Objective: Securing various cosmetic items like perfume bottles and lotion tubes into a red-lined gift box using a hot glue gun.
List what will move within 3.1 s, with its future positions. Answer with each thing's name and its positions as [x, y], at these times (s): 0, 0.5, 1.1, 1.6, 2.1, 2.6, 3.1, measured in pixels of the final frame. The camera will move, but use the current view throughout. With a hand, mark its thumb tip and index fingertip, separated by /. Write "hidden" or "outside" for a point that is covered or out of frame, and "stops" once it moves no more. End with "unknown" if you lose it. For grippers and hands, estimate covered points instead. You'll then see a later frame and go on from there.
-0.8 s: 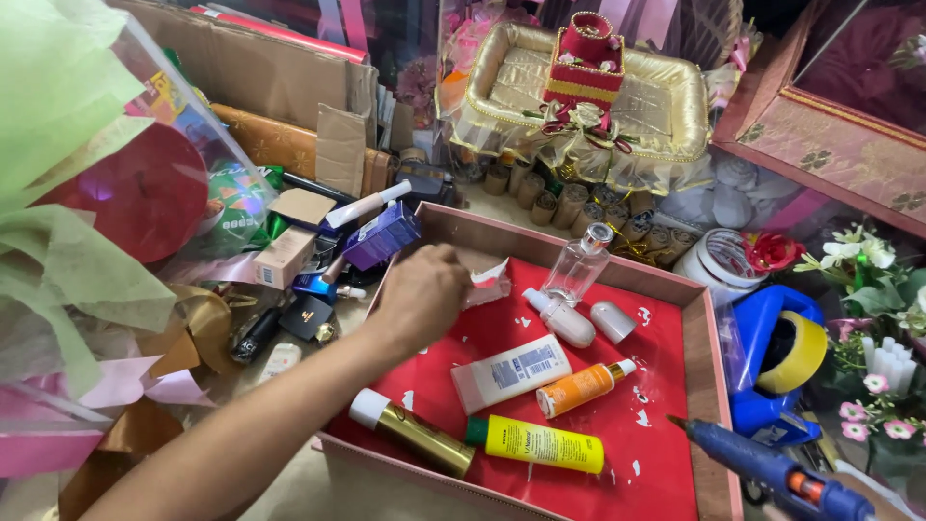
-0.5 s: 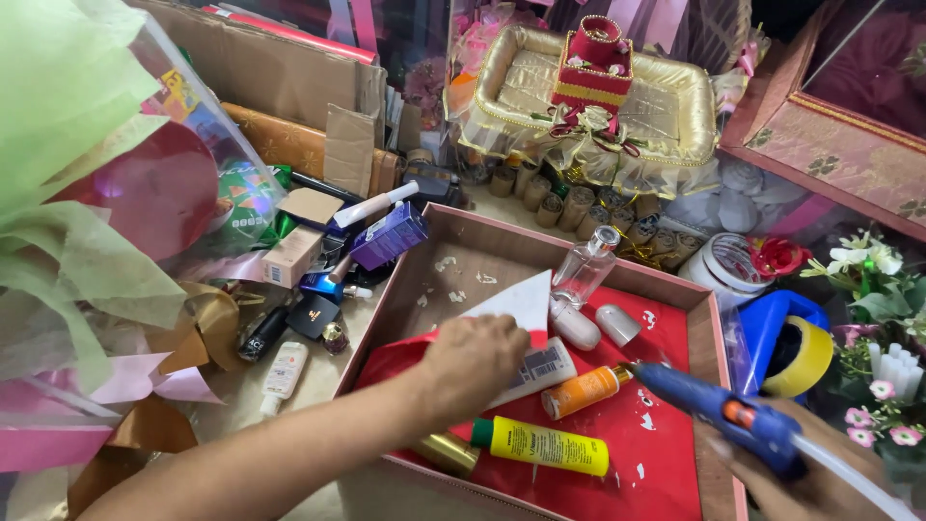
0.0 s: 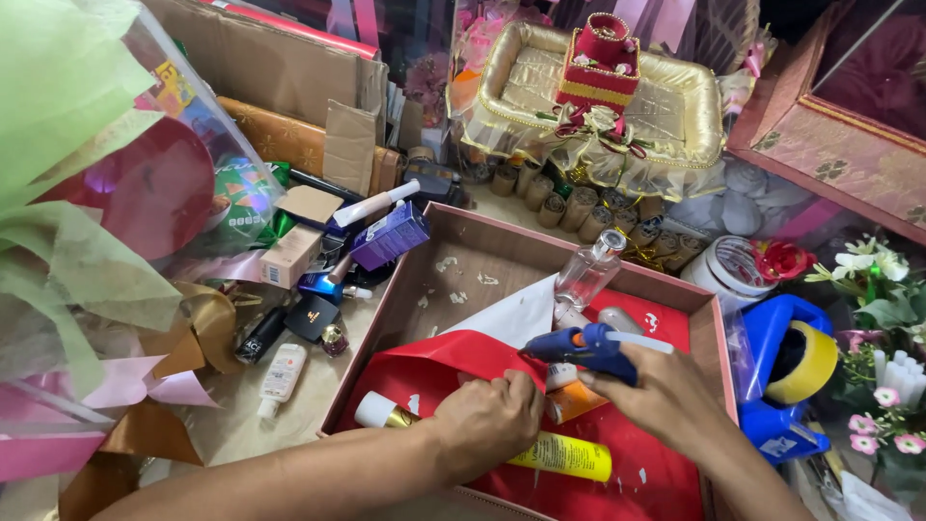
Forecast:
blue hot glue gun: [586, 349] [579, 305] [516, 333] [537, 314] [546, 297] [640, 288] [843, 391]
red box liner sheet: [521, 379] [515, 372] [511, 374] [510, 370] [513, 370] [536, 393] [535, 393]
left hand: [528, 400]/[524, 385] [525, 393]/[524, 388] [528, 399]/[527, 394] [529, 394]/[525, 394] [524, 393]/[523, 391] [457, 308]/[482, 295] [461, 257]/[465, 256]
right hand: [586, 382]/[596, 356] [571, 326]/[596, 321] [518, 359]/[539, 351] [538, 345]/[541, 329] [547, 321]/[552, 306] [625, 326]/[639, 323] [831, 426]/[847, 411]

